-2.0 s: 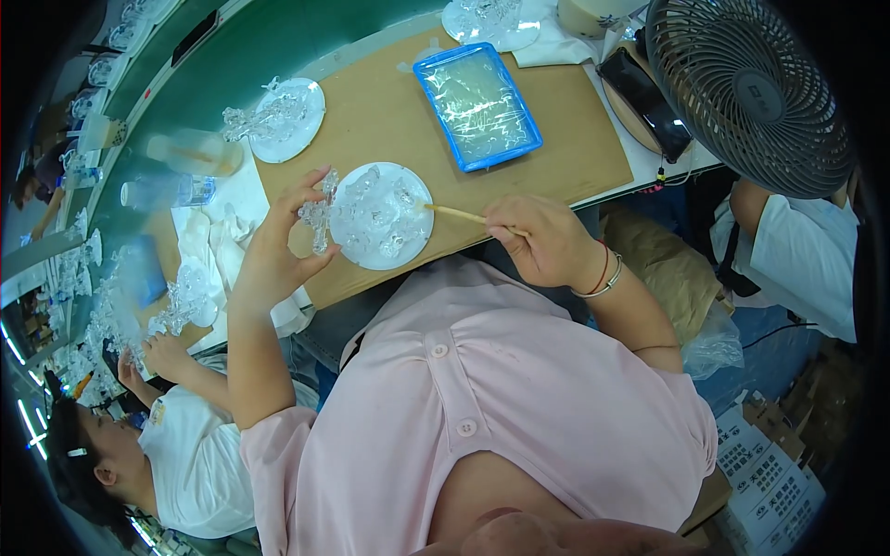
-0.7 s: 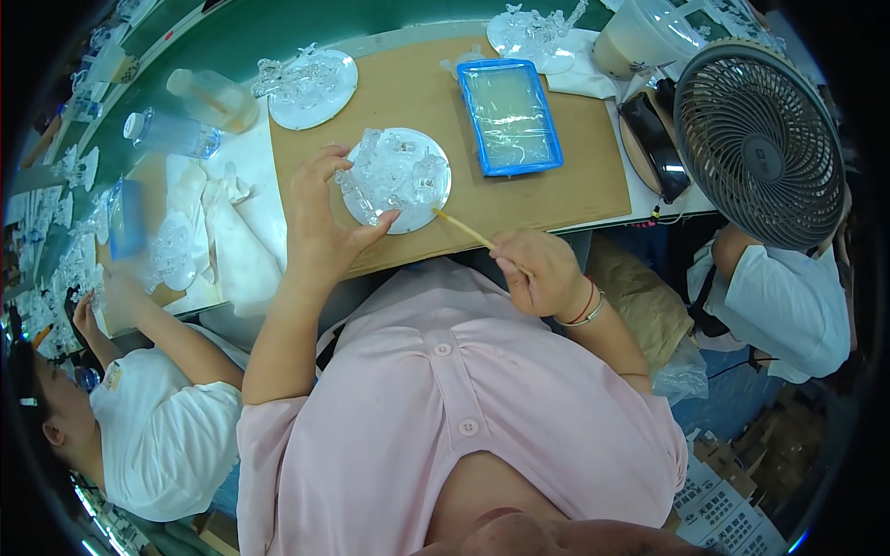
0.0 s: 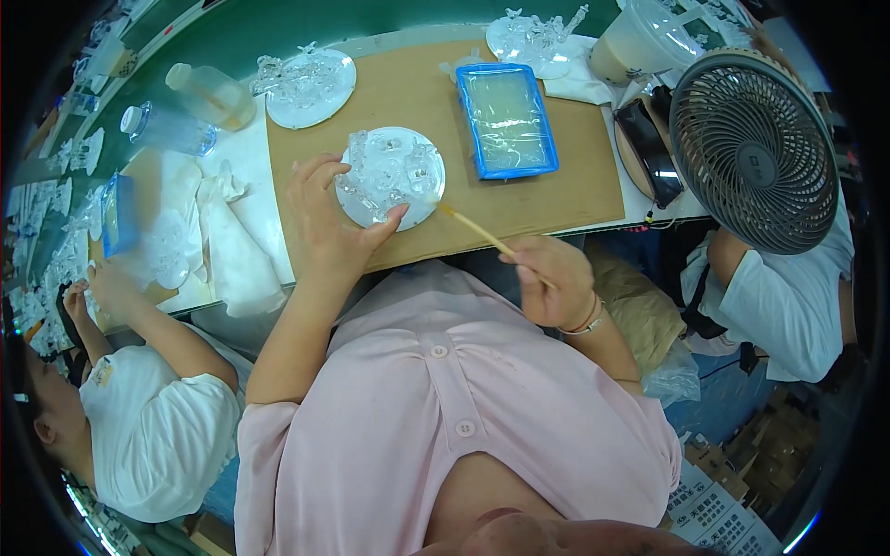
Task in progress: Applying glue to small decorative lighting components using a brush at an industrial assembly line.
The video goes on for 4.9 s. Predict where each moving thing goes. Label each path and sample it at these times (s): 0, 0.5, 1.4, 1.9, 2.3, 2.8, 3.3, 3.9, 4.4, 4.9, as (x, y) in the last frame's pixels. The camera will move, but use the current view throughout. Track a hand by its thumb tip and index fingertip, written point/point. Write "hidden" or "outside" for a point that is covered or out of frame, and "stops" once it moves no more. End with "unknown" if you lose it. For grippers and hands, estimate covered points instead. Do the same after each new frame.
wooden glue brush: (495, 243) (550, 190) (486, 209) (495, 229) (480, 235) (490, 216) (485, 226) (498, 228) (504, 218) (498, 233)
clear ornament on round white base: (391, 178) (388, 177) (384, 188) (396, 192) (393, 195) (389, 201) (395, 189) (400, 191) stops
left hand: (393, 208)/(348, 163) (381, 231)/(338, 153) (356, 216)/(342, 191) (392, 225)/(373, 215) (383, 225)/(368, 202) (370, 233)/(363, 208) (399, 223)/(386, 204) (409, 223)/(409, 211) (416, 230)/(410, 220) (416, 229)/(413, 219)
right hand: (523, 259)/(520, 253) (579, 201)/(573, 194) (514, 218)/(508, 216) (515, 233)/(513, 233) (507, 240)/(503, 240) (516, 229)/(510, 230) (512, 223)/(508, 223) (517, 228)/(513, 231) (523, 228)/(520, 228) (522, 240)/(519, 241)

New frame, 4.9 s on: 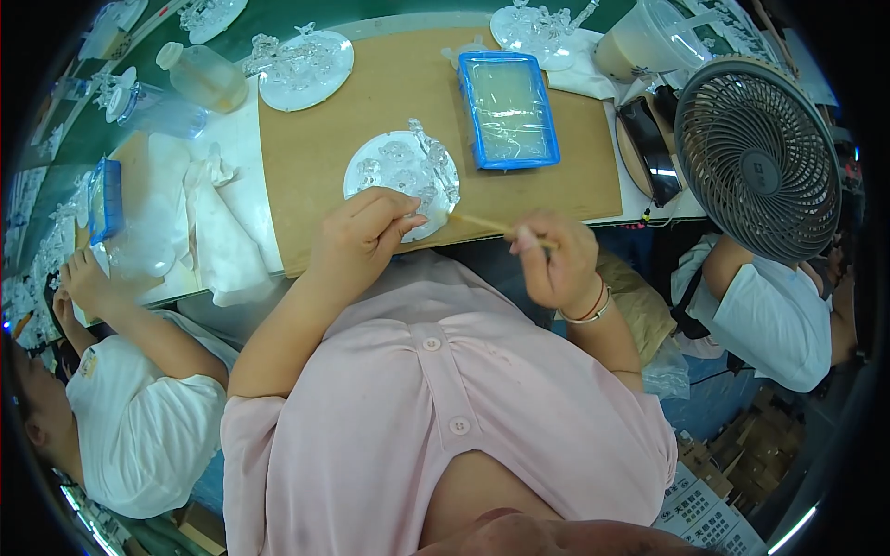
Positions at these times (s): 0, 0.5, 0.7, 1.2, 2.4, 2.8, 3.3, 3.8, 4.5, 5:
wooden glue brush: (498, 227) (612, 190) (613, 179) (611, 210) (613, 166) (613, 165) (602, 169) (612, 199) (624, 213) (546, 156)
clear ornament on round white base: (403, 179) (401, 47) outside outside stops
clear ornament on round white base: (211, 14) (211, 14) (211, 14) outside (224, 179) stops
clear ornament on round white base: (115, 95) (115, 95) (115, 95) (115, 95) (115, 95) (210, 19) (238, 7) outside (378, 184) (373, 189)
left hand: (412, 219)/(409, 208) (404, 87)/(389, 80) outside outside (190, 135)/(191, 116) (184, 0)/outside outside outside (322, 127)/(316, 100) (326, 181)/(319, 163)
right hand: (522, 234)/(519, 235) (675, 279)/(673, 247) (672, 267)/(672, 234) (666, 273)/(662, 247) (659, 258)/(659, 227) (655, 258)/(660, 230) (644, 267)/(645, 232) (630, 267)/(638, 245) (657, 248)/(661, 229) (565, 158)/(569, 153)

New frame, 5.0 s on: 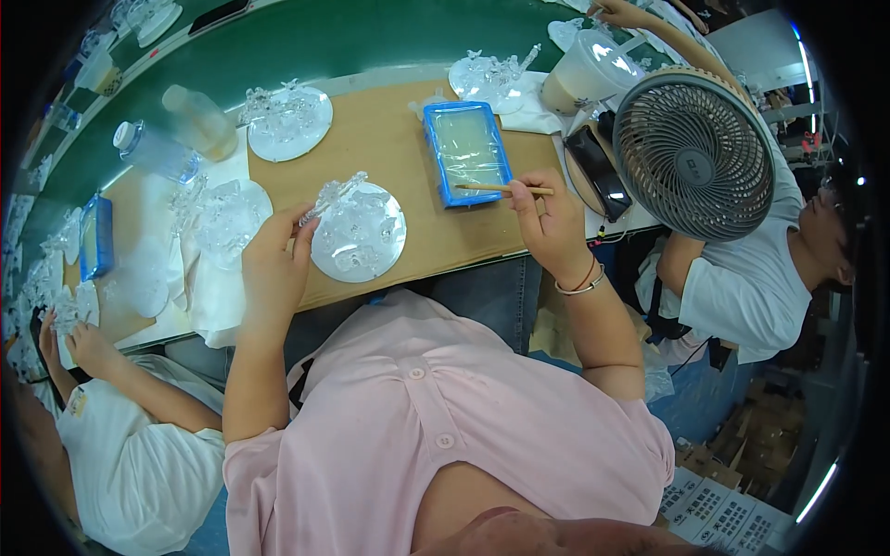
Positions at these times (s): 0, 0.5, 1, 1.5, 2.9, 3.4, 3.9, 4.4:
wooden glue brush: (502, 188) (501, 183) (510, 173) (537, 203) (398, 235) (364, 221) (403, 207) (438, 193)
clear ornament on round white base: (356, 229) (355, 206) (358, 195) (358, 189) (325, 192) (316, 196) (318, 196) (341, 189)
left hand: (313, 224)/(307, 208) (328, 212)/(323, 198) (327, 213)/(323, 198) (327, 208)/(324, 194) (334, 207)/(334, 196) stops
right hand: (518, 187)/(521, 183) (514, 180)/(512, 174) (526, 160)/(526, 165) (589, 186)/(580, 187) (414, 237)/(412, 234) (379, 249)/(374, 240) (414, 211)/(414, 206) (449, 183)/(450, 184)

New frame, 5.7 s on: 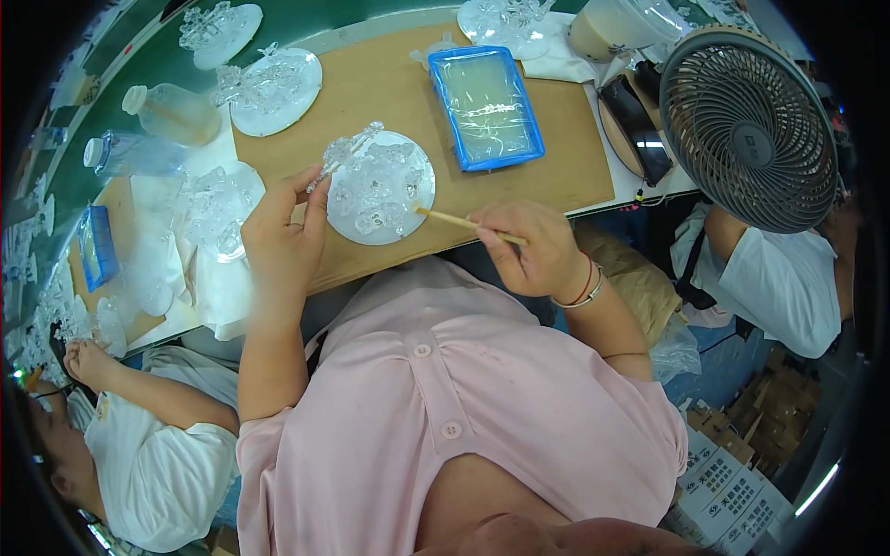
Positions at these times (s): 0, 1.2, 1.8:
wooden glue brush: (470, 224) (486, 218) (493, 209)
left hand: (323, 185)/(316, 171) (351, 241)/(340, 178) (373, 246)/(341, 193)
right hand: (485, 226)/(483, 222) (503, 214)/(502, 209) (507, 215)/(506, 210)

